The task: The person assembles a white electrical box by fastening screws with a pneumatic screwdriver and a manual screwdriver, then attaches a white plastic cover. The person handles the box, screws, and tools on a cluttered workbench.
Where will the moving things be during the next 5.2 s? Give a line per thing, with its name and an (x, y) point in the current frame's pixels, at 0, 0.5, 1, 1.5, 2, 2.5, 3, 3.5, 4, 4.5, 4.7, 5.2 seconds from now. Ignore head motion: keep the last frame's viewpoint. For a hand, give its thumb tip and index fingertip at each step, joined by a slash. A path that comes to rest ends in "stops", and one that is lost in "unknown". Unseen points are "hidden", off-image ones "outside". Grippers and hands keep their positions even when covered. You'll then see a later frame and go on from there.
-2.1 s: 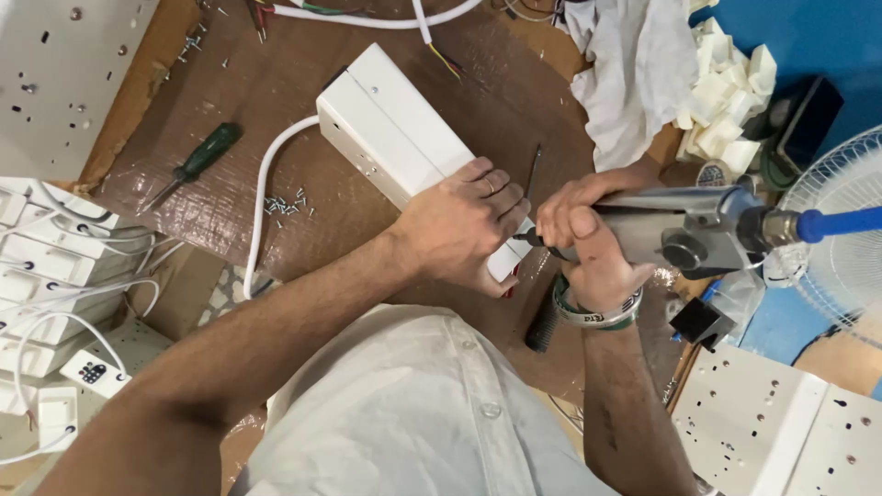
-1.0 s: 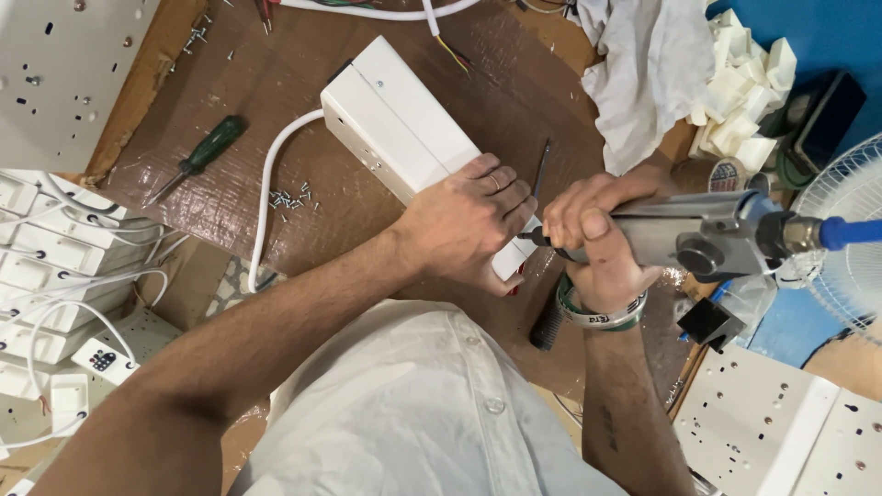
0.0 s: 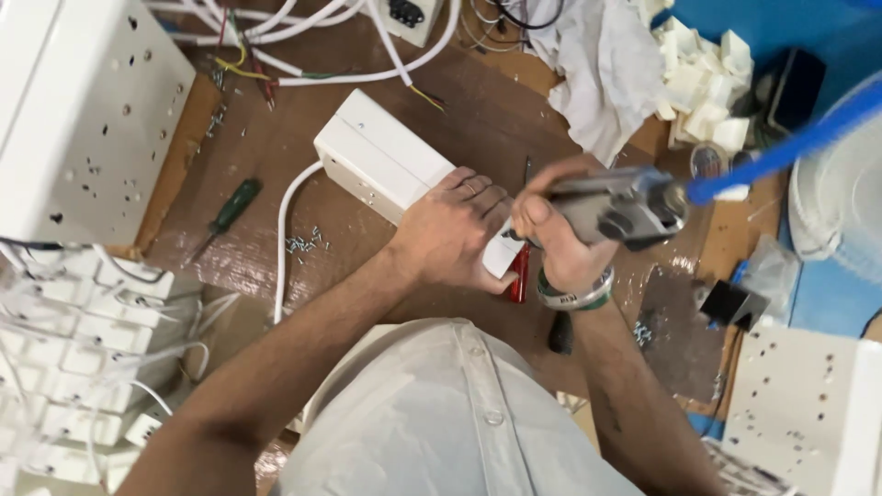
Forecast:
white electrical box with cable: (413, 182) (411, 189) (430, 189) (416, 185) (426, 186) (424, 258) (411, 273) (444, 217) (422, 185) (454, 176) (449, 179) (435, 170)
silver pneumatic screwdriver with blue hose: (606, 209) (630, 198) (674, 245) (606, 268) (620, 278) stops
small red-headed mallet with black grip: (562, 317) (562, 317) (562, 317) (562, 317) (562, 317) (562, 317) (562, 317) (562, 317) (562, 317) (585, 269) (590, 272) (507, 318)
left hand: (510, 272)/(509, 203) (498, 273)/(500, 203) (394, 139)/(377, 91) (319, 50)/(364, 72) (356, 68)/(363, 84) (378, 207)/(392, 214) (335, 315)/(313, 274) (354, 259)/(340, 175) (336, 192)/(338, 142) (495, 193)/(489, 133) (497, 183)/(485, 155) (502, 173)/(492, 154)
right hand: (526, 204)/(531, 201) (573, 172)/(571, 162) (647, 250)/(675, 252) (592, 286)/(622, 277) (547, 229)/(506, 233) (492, 262)/(478, 266) (486, 286)/(480, 269) (482, 264)/(533, 196) (452, 246)/(519, 197) (566, 291)/(596, 279) (572, 283)/(587, 286) (474, 309)/(481, 319)

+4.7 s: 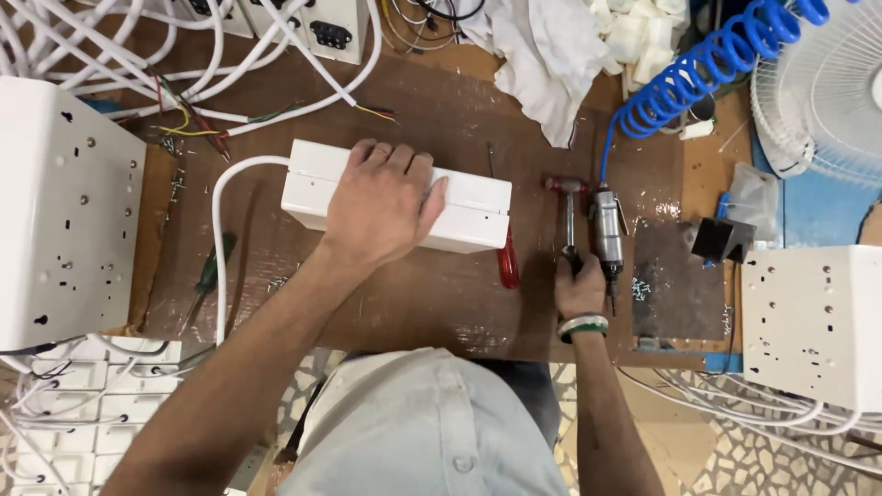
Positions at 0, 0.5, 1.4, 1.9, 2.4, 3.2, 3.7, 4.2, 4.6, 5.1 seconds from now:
white electrical box with cable: (397, 196) (380, 193) (365, 185) (368, 209) (367, 227) (388, 213) (392, 214) (394, 213) (393, 214) (388, 221)
small red-headed mallet with black grip: (571, 241) (494, 310) (491, 282) hidden hidden (563, 248) stops
green-handled screwdriver: (208, 280) (208, 280) (208, 280) (208, 280) (208, 280) (434, 189) (487, 204) (487, 209) (492, 219) (494, 233)
left hand: (440, 187)/(423, 163) (442, 176)/(430, 160) (412, 144)/(405, 148) (421, 193)/(410, 195) (218, 245)/(200, 229) (437, 208)/(435, 164) (488, 222)/(488, 188) (491, 229)/(493, 192) (500, 236)/(502, 206) (539, 218)/(507, 254)
right hand: (559, 256)/(575, 255) (464, 311)/(475, 317) (471, 285)/(477, 280) (452, 264)/(495, 193) (447, 263)/(464, 199) (458, 269)/(489, 202) (453, 267)/(495, 195) (453, 266)/(493, 197) (457, 261)/(490, 202) (460, 270)/(489, 229)

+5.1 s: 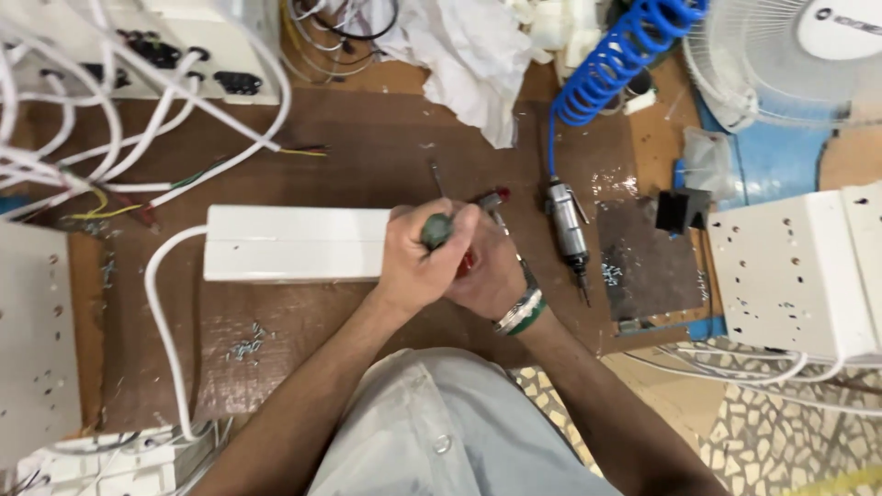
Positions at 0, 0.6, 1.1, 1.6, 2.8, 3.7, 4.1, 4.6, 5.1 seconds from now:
white electrical box with cable: (328, 244) (323, 228) (323, 228) (323, 228) (314, 249) (316, 254) (326, 242) (346, 254) (328, 240)
small red-headed mallet with black grip: (513, 251) (525, 231) (672, 213) (737, 344) (510, 244) stops
green-handled screwdriver: (437, 234) (454, 217) (455, 222) (455, 222) (177, 121) (149, 338) stops
left hand: (477, 211)/(453, 254) (487, 196)/(456, 242) (487, 211)/(462, 235) (483, 223)/(469, 232) (282, 107)/(269, 176) (219, 361)/(219, 360) (241, 364)/(220, 372) (378, 371)/(391, 364) (407, 331)/(415, 317)
right hand: (417, 276)/(438, 228) (527, 253)/(531, 239) (700, 267)/(688, 254) (778, 343)/(787, 336) (398, 279)/(405, 202) (392, 285)/(396, 207) (407, 288)/(414, 207) (426, 295)/(432, 212) (486, 257)/(502, 199)

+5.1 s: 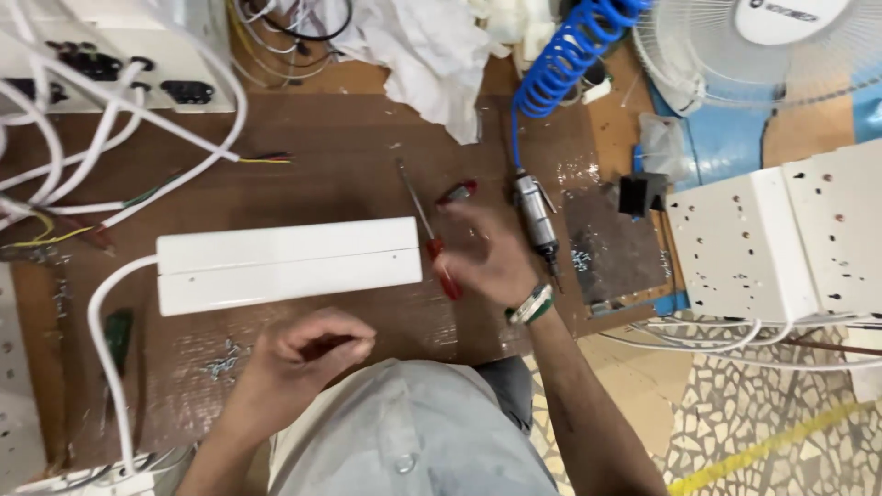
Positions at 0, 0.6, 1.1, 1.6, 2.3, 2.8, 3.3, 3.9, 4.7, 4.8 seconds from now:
white electrical box with cable: (289, 265) (289, 265) (289, 265) (289, 265) (289, 265) (289, 270) (312, 270) (313, 275) (311, 265) (311, 266)
silver pneumatic screwdriver with blue hose: (536, 216) (522, 224) (537, 230) (528, 240) (485, 249) (462, 256) (456, 237) (454, 270) (463, 258) (462, 257)
small silver screw: hidden hidden (399, 306) (398, 308) (382, 278) (379, 271) hidden hidden hidden hidden
left hand: (366, 352)/(373, 338) (396, 337)/(401, 326) (389, 333)/(387, 317) (390, 325)/(388, 313) (382, 284)/(362, 268) (382, 271)/(366, 257) (414, 291)/(374, 237) (394, 276)/(375, 240) (400, 291)/(374, 248) (397, 288)/(374, 252)
right hand: (445, 267)/(458, 206) (539, 200)/(502, 196) (520, 219)/(522, 180) (506, 230)/(508, 194) (444, 244)/(443, 208) (428, 277)/(401, 224) (387, 247)/(390, 216) (395, 279)/(402, 246) (400, 258)/(411, 227) (400, 257)/(405, 225)

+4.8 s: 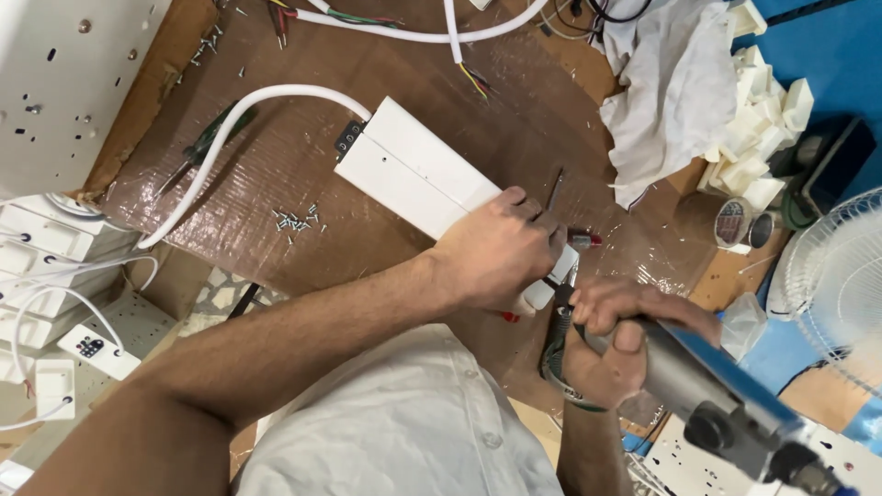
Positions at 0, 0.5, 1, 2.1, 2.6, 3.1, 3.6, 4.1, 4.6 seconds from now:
white electrical box with cable: (455, 204) (450, 206) (448, 206) (450, 202) (450, 202) (452, 202) (462, 205) (477, 202) (447, 185)
silver pneumatic screwdriver with blue hose: (696, 386) (679, 368) (672, 368) (696, 364) (701, 361) (676, 361) (767, 422) (631, 378) (615, 325)
left hand: (519, 295)/(530, 252) (514, 285)/(534, 248) (527, 287)/(526, 264) (523, 289)/(537, 243) (528, 288)/(528, 254) (532, 276)/(542, 243) (529, 309)/(562, 233) (550, 239)/(557, 239) (477, 267)/(515, 188)
right hand: (627, 324)/(653, 301) (597, 313)/(632, 297) (591, 321)/(623, 285) (618, 304)/(644, 293) (625, 301)/(654, 289) (598, 310)/(633, 291) (778, 379)/(773, 368) (596, 357)/(616, 375) (592, 337)/(622, 330)

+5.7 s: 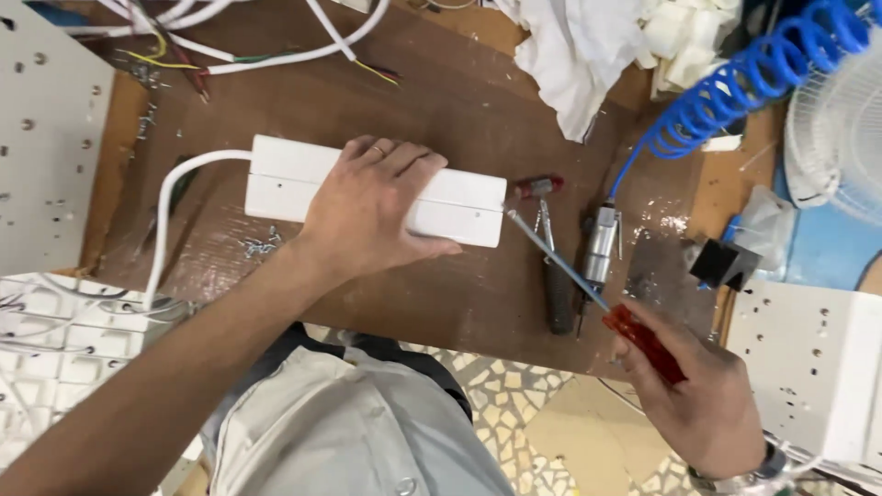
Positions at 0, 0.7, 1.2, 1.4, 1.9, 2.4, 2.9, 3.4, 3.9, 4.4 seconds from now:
white electrical box with cable: (375, 192) (369, 201) (370, 208) (372, 209) (374, 208) (370, 209) (370, 211) (377, 212) (374, 212) (366, 215)
long red-handled screwdriver: (601, 303) (586, 307) (575, 303) (577, 306) (550, 260) (555, 249) (567, 271) (561, 252) (575, 259) (552, 251)
left hand: (451, 241)/(439, 162) (469, 248)/(483, 197) (473, 229)/(469, 213) (474, 229)/(469, 216) (473, 227)/(464, 220) (470, 224)/(462, 219) (463, 222)/(456, 219) (469, 225)/(460, 217) (466, 218)/(466, 207) (470, 225)/(466, 206)
right hand: (622, 350)/(631, 302) (617, 377)/(612, 312) (629, 374)/(621, 314) (633, 388)/(618, 319) (636, 314)/(584, 246) (619, 300)/(603, 246) (608, 305)/(641, 300) (632, 318)/(570, 260) (629, 278)/(599, 282) (628, 315)/(574, 262)

